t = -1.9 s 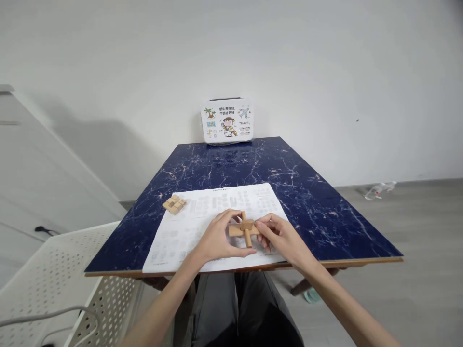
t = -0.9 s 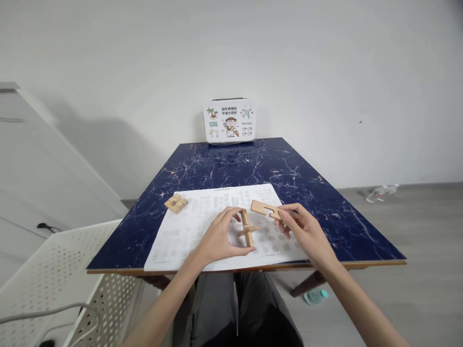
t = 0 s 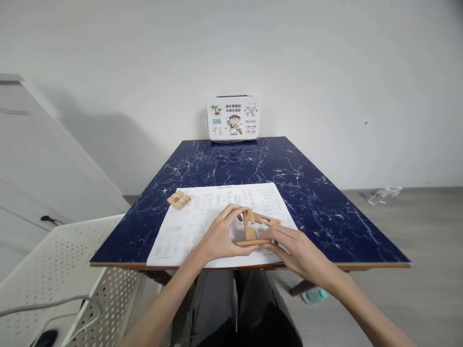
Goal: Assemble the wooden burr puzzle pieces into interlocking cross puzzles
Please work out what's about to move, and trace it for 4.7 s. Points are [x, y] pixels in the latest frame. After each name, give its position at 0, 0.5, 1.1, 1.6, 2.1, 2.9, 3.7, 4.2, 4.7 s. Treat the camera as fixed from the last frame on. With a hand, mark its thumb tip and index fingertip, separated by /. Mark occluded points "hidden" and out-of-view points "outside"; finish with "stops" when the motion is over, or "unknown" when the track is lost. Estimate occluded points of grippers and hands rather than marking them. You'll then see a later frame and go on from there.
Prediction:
flat wooden slat with notched slot: [265, 220] [265, 220] [265, 220] [273, 224] hidden hidden [173, 216] [167, 220] [167, 221]
flat wooden slat with slot: [254, 242] [250, 246] [276, 210] [273, 217] [253, 207] [180, 223] [174, 209] [170, 213] [170, 214]
flat wooden slat with side notch: [250, 227] [246, 228] [245, 224] [265, 232] hidden hidden hidden [164, 227] [165, 228]
left hand: [256, 248]/[253, 210] [251, 218]/[258, 214] [245, 213]/[241, 213] [265, 222]/[266, 213] [256, 213]/[251, 202] [181, 229]/[178, 219] [182, 215]/[166, 201] [178, 230]/[158, 207] [179, 230]/[158, 207]
right hand: [266, 244]/[259, 247] [264, 245]/[260, 245] [286, 211]/[284, 210] [281, 214]/[274, 218] [282, 214]/[276, 215] [281, 217]/[277, 218] stops

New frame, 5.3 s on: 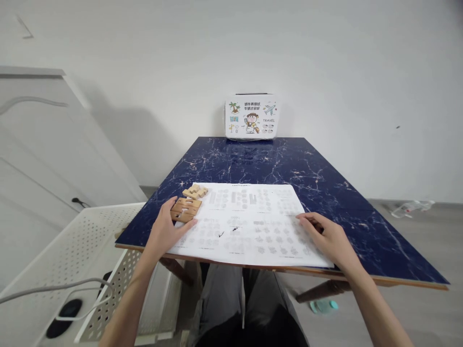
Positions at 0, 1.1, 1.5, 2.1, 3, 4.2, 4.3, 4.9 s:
small notched wooden block 1: [192, 195] [194, 195] [199, 191] [209, 189] [260, 220] [253, 210] stops
small notched wooden block 2: [195, 192] [198, 192] [202, 188] [212, 187] [268, 217] [273, 203] [275, 203] [264, 204]
small notched wooden block 3: [200, 190] [202, 190] hidden hidden [274, 216] [271, 219] [271, 218] [268, 220]
left hand: [193, 219]/[176, 197] [204, 196]/[190, 183] [209, 192]/[198, 183] [217, 194]/[212, 180] [273, 238]/[265, 204] [259, 222]/[256, 202] [259, 222]/[255, 199] [258, 219]/[252, 199]
right hand: [302, 220]/[298, 221] [301, 220]/[297, 221] [301, 219]/[297, 221] [302, 218]/[297, 220] [301, 218]/[296, 220] [278, 212]/[278, 208] [273, 211]/[273, 209] [268, 215]/[263, 215]

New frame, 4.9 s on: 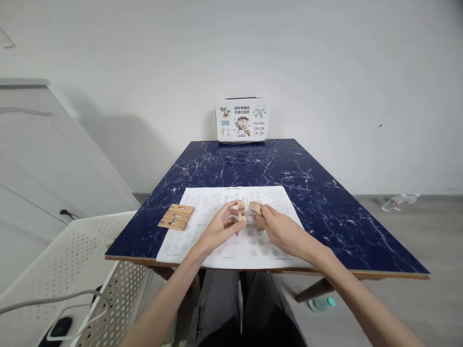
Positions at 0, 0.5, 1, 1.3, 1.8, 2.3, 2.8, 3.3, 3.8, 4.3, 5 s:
small notched wooden block 1: [241, 212] [243, 217] [243, 217] [246, 220] [242, 224] [238, 215] [240, 216] [236, 215] [232, 222] [234, 230] [235, 234]
small notched wooden block 2: [255, 207] [242, 211] [241, 215] [243, 216] [243, 214] [237, 211] [239, 211] [235, 210] [230, 215] [232, 221] [233, 224]
small notched wooden block 3: [259, 224] hidden hidden hidden hidden [258, 217] [255, 223] [253, 216] [249, 224] [241, 228] [240, 232]
left hand: [248, 224]/[243, 203] [249, 226]/[245, 205] [250, 230]/[246, 207] [252, 232]/[250, 211] [243, 215]/[244, 211] [247, 225]/[238, 206] [251, 230]/[240, 207] [247, 228]/[234, 202] [242, 237]/[229, 207] [244, 243]/[232, 213] [246, 247]/[235, 217]
right hand: [259, 218]/[255, 218] [253, 219]/[257, 219] [256, 221]/[259, 220] [254, 224]/[261, 220] [256, 224]/[260, 219] [261, 221]/[261, 216] [262, 217]/[260, 214] [246, 227]/[253, 212] [252, 227]/[244, 217] [241, 231]/[236, 224] [240, 233]/[235, 225]

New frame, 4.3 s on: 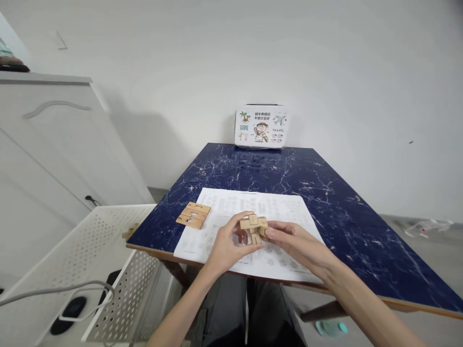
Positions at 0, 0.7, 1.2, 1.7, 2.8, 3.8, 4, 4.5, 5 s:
small notched wooden block 1: [255, 232] [256, 237] [252, 238] [257, 238] [259, 246] [263, 238] [287, 213] [296, 206] [296, 206]
small notched wooden block 2: [252, 223] [254, 226] [255, 229] [254, 230] [255, 237] [260, 233] [287, 210] [297, 206] [297, 206]
small notched wooden block 3: [263, 231] [263, 234] [257, 235] [258, 235] [259, 241] [264, 232] [287, 210] [296, 205] [296, 205]
left hand: [264, 247]/[252, 215] [266, 251]/[254, 219] [248, 225]/[253, 222] [265, 250]/[257, 221] [270, 263]/[264, 229] [268, 263]/[260, 217] [262, 248]/[255, 216] [230, 226]/[229, 216] [207, 212]/[187, 202]
right hand: [264, 234]/[257, 226] [263, 235]/[255, 227] [258, 239]/[251, 229] [262, 233]/[249, 235] [261, 239]/[249, 242] [273, 231]/[274, 249] [294, 211]/[298, 227] [297, 223]/[310, 240] [285, 238]/[294, 251]

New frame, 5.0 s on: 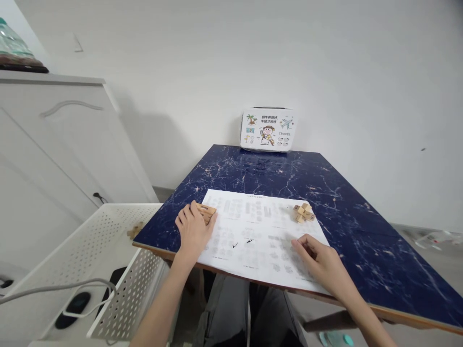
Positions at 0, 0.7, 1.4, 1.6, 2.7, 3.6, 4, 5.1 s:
flat wooden slat with notched slot: [203, 213] [232, 221] [272, 232] [278, 240] [273, 237] stops
flat wooden slat with slot: [206, 208] [209, 204] [276, 230] [285, 238] [280, 235] [283, 228] [274, 212] [266, 214]
flat wooden slat with side notch: hidden hidden hidden hidden [263, 238] [244, 220] [265, 217] [261, 223]
left hand: [212, 213]/[193, 202] [213, 206]/[195, 194] [281, 241]/[270, 209] [290, 255]/[284, 218] [264, 253]/[261, 215] [241, 225]/[235, 230] [255, 222]/[259, 234] [255, 225]/[258, 235]
right hand: [293, 243]/[301, 256] [292, 241]/[300, 253] [294, 240]/[298, 252] [294, 239]/[299, 251] [281, 238]/[288, 242] [283, 233]/[288, 241] [274, 222]/[271, 225] [271, 231]/[265, 209]

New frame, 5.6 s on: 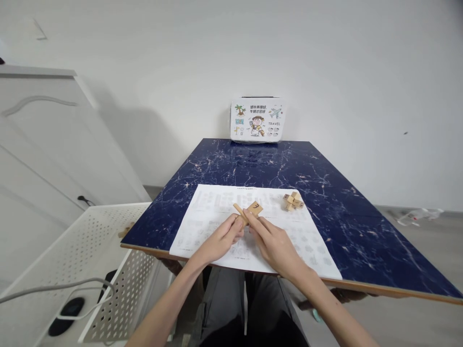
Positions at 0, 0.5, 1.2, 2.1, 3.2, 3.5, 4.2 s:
flat wooden slat with notched slot: hidden hidden [261, 228] [261, 208] [234, 213] [234, 215] [237, 219]
flat wooden slat with slot: [242, 214] [243, 214] [242, 214] [229, 207] [222, 205] [223, 205] [236, 224]
flat wooden slat with side notch: [250, 212] [251, 213] [246, 209] [230, 200] [228, 202] [229, 203] [239, 209]
left hand: [244, 221]/[245, 231] [245, 220]/[243, 230] [242, 217]/[240, 226] [230, 210]/[226, 223] [227, 214]/[218, 225] [228, 218]/[219, 226] [235, 223]/[233, 237]
right hand: [256, 232]/[244, 210] [254, 232]/[241, 214] [265, 223]/[261, 220] [269, 212]/[272, 227] [244, 216]/[242, 224] [243, 218]/[243, 228] [247, 219]/[242, 228]

